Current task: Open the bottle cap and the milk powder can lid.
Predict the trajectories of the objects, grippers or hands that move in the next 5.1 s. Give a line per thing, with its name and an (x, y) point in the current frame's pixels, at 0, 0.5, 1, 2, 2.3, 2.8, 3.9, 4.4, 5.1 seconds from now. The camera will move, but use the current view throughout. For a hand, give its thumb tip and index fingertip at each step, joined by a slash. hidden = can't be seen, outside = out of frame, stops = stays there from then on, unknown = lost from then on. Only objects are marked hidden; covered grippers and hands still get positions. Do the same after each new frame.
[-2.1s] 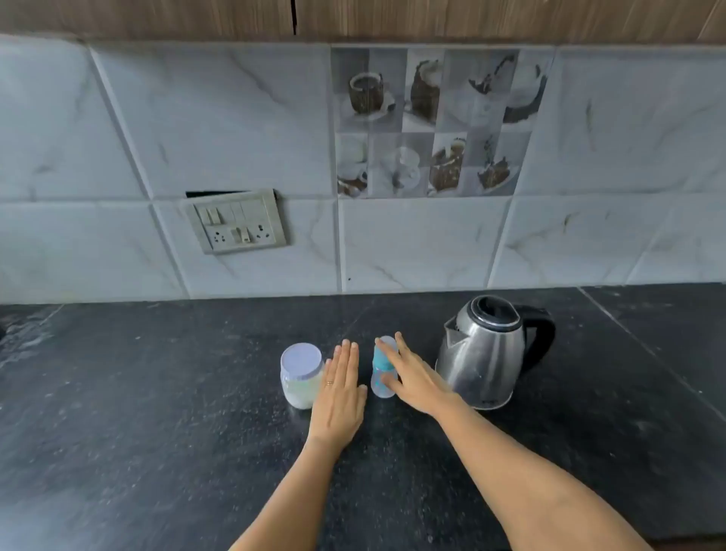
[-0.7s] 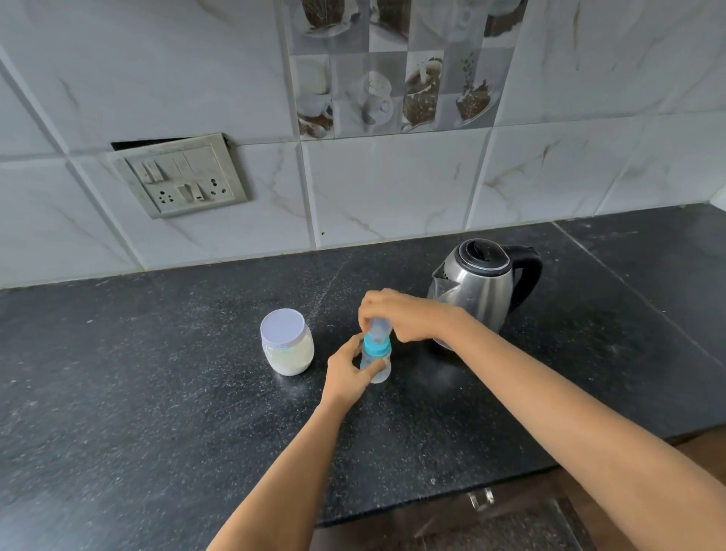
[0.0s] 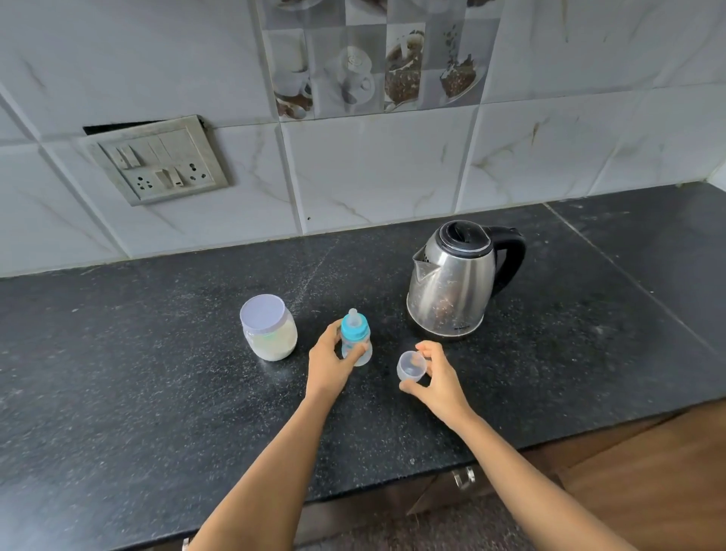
clear baby bottle body: (356, 349) (344, 352) (341, 350) (339, 342) stops
teal bottle ring with nipple: (354, 326) (341, 324) (334, 317) (363, 284) (410, 331) (411, 361) hidden hidden (381, 351)
left hand: (364, 345)/(346, 319) (354, 345)/(336, 322) (350, 346)/(336, 323) (350, 345)/(335, 322) (345, 354)/(313, 326) (337, 369)/(307, 346) (287, 336)/(240, 309) (282, 343)/(258, 309) (278, 346)/(261, 311)
right hand: (400, 387)/(415, 350) (350, 335)/(360, 304) (328, 338)/(333, 314) (362, 311)/(354, 278) (411, 349)/(395, 311) (406, 375)/(391, 343) (256, 334)/(265, 296) (256, 335)/(263, 306) (265, 337)/(242, 309)

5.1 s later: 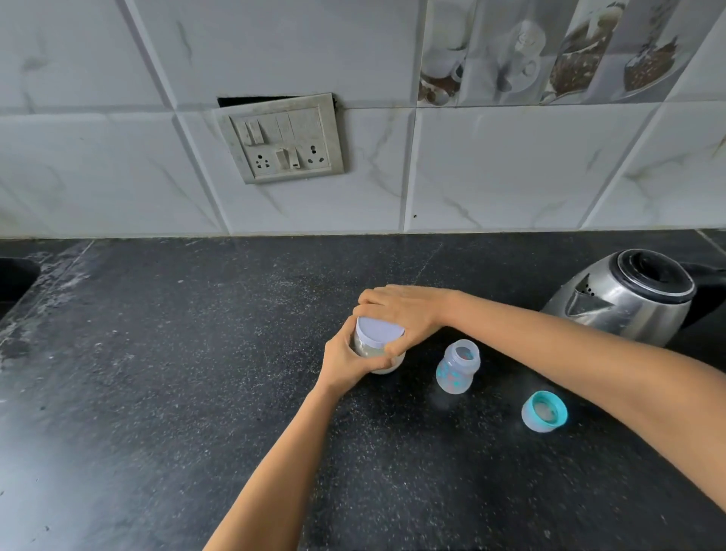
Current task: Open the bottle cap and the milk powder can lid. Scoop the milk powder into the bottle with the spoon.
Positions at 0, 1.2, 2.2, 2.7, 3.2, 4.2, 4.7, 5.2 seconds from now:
lavender jar lid: (379, 329) (417, 289) (424, 309) (427, 318) stops
small pale green scoop: hidden (392, 333) (392, 333) (392, 337) (392, 340) (403, 318) (481, 320) (488, 349)
left hand: (394, 363)/(377, 319) (393, 365)/(381, 315) (403, 354)/(387, 307) (405, 356)/(383, 311) (407, 352)/(383, 311) (402, 353)/(368, 313) (459, 363)/(421, 305) (474, 384)/(435, 339)
right hand: (383, 351)/(358, 314) (411, 306)/(417, 274) (400, 318)/(395, 309) (379, 326)/(386, 316) (387, 327)/(401, 332) (418, 305)/(425, 312) (497, 308)/(502, 314) (504, 336)/(506, 343)

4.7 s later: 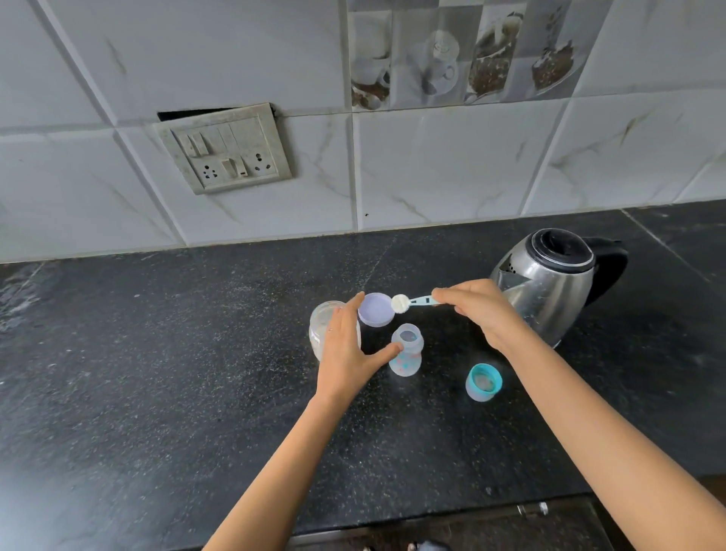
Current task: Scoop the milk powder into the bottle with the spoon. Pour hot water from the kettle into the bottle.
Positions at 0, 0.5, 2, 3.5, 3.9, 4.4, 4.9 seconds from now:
clear baby bottle body: (406, 351) (407, 352) (406, 347) (415, 344) (426, 337) (433, 324) (429, 320)
small pale green scoop: (413, 302) (423, 329) (412, 291) (343, 326) stops
steel kettle with black handle: (548, 285) (548, 285) (548, 285) (548, 285) (541, 293) (534, 290) (517, 289)
left hand: (399, 343)/(362, 294) (418, 363)/(383, 326) (412, 365)/(387, 336) (429, 347)/(413, 322) (441, 343)/(419, 317) (444, 334)/(432, 306) (444, 327)/(429, 298)
right hand: (429, 290)/(435, 295) (439, 316)/(442, 322) (438, 290)/(438, 288) (600, 232)/(599, 225) (594, 239)/(590, 248) (573, 231)/(572, 238) (542, 231)/(546, 237)

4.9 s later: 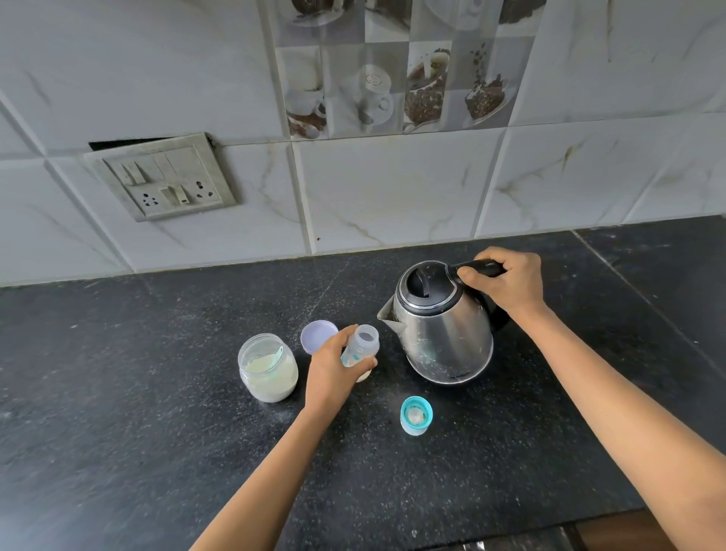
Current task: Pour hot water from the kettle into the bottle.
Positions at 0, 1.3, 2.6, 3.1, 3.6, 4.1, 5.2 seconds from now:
clear baby bottle body: (360, 352) (334, 365) (329, 371) (330, 373) (330, 374) (337, 373) (358, 370)
steel kettle with black handle: (442, 322) (417, 327) (411, 326) (412, 326) (413, 326) (418, 326) (464, 328)
left hand: (375, 360)/(362, 329) (349, 373)/(331, 344) (344, 377)/(324, 347) (347, 379)/(328, 351) (347, 380)/(330, 353) (354, 377)/(337, 351) (370, 375)/(356, 347)
right hand: (461, 265)/(470, 268) (403, 274)/(428, 272) (391, 275)/(417, 271) (393, 275)/(418, 272) (393, 275)/(418, 272) (404, 275)/(428, 274) (514, 281)/(518, 284)

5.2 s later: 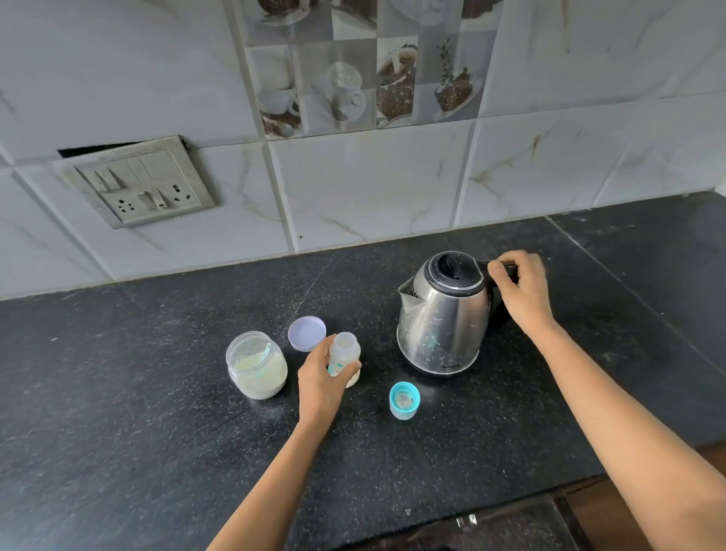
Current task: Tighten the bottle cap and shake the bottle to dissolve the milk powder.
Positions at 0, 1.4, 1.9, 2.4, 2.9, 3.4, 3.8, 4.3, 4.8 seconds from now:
clear baby bottle body: (345, 359) (338, 362) (335, 363) (329, 371) stops
teal bottle ring with nipple: (404, 398) (413, 367) (352, 338) (334, 348) stops
left hand: (358, 364)/(342, 338) (407, 426)/(391, 385) (351, 387)/(318, 347) (348, 372)/(332, 347) (345, 374)/(330, 345) stops
right hand: (490, 265)/(494, 267) (400, 379)/(409, 356) (349, 358)/(344, 320) (344, 362)/(321, 343) (340, 363)/(321, 341) (323, 364)/(347, 339) (328, 360)/(330, 329) (331, 362)/(332, 333) (330, 360)/(346, 327)

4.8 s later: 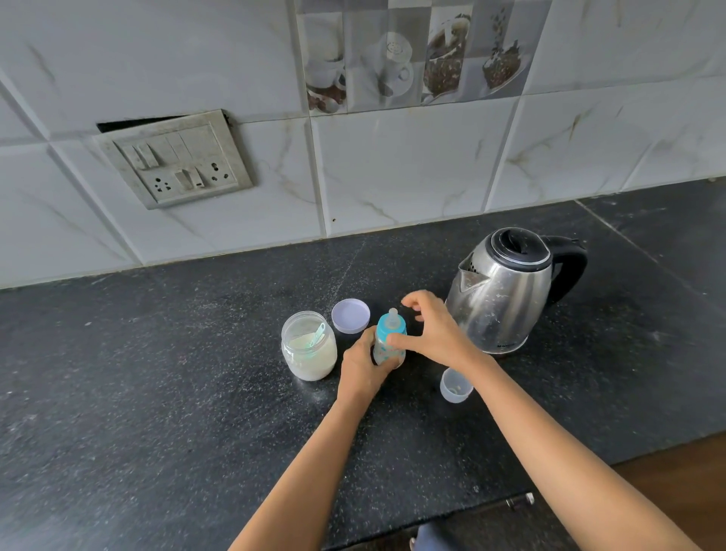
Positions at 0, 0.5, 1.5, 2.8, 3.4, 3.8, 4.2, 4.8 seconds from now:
clear plastic bottle cap: (456, 385) (456, 385) (456, 385) (452, 381) (409, 300) (391, 330) (390, 330) (391, 299)
left hand: (400, 358)/(383, 325) (397, 359)/(380, 326) (404, 355)/(385, 327) (403, 356)/(385, 323) (403, 362)/(383, 330) (406, 362)/(389, 337) (403, 361)/(386, 333) (367, 389)/(355, 366)
right hand: (389, 339)/(402, 306) (399, 343)/(391, 307) (392, 341)/(396, 306) (431, 385)/(450, 348) (400, 311)/(401, 280) (386, 338)/(383, 311) (382, 343)/(382, 312) (379, 329)/(395, 271)

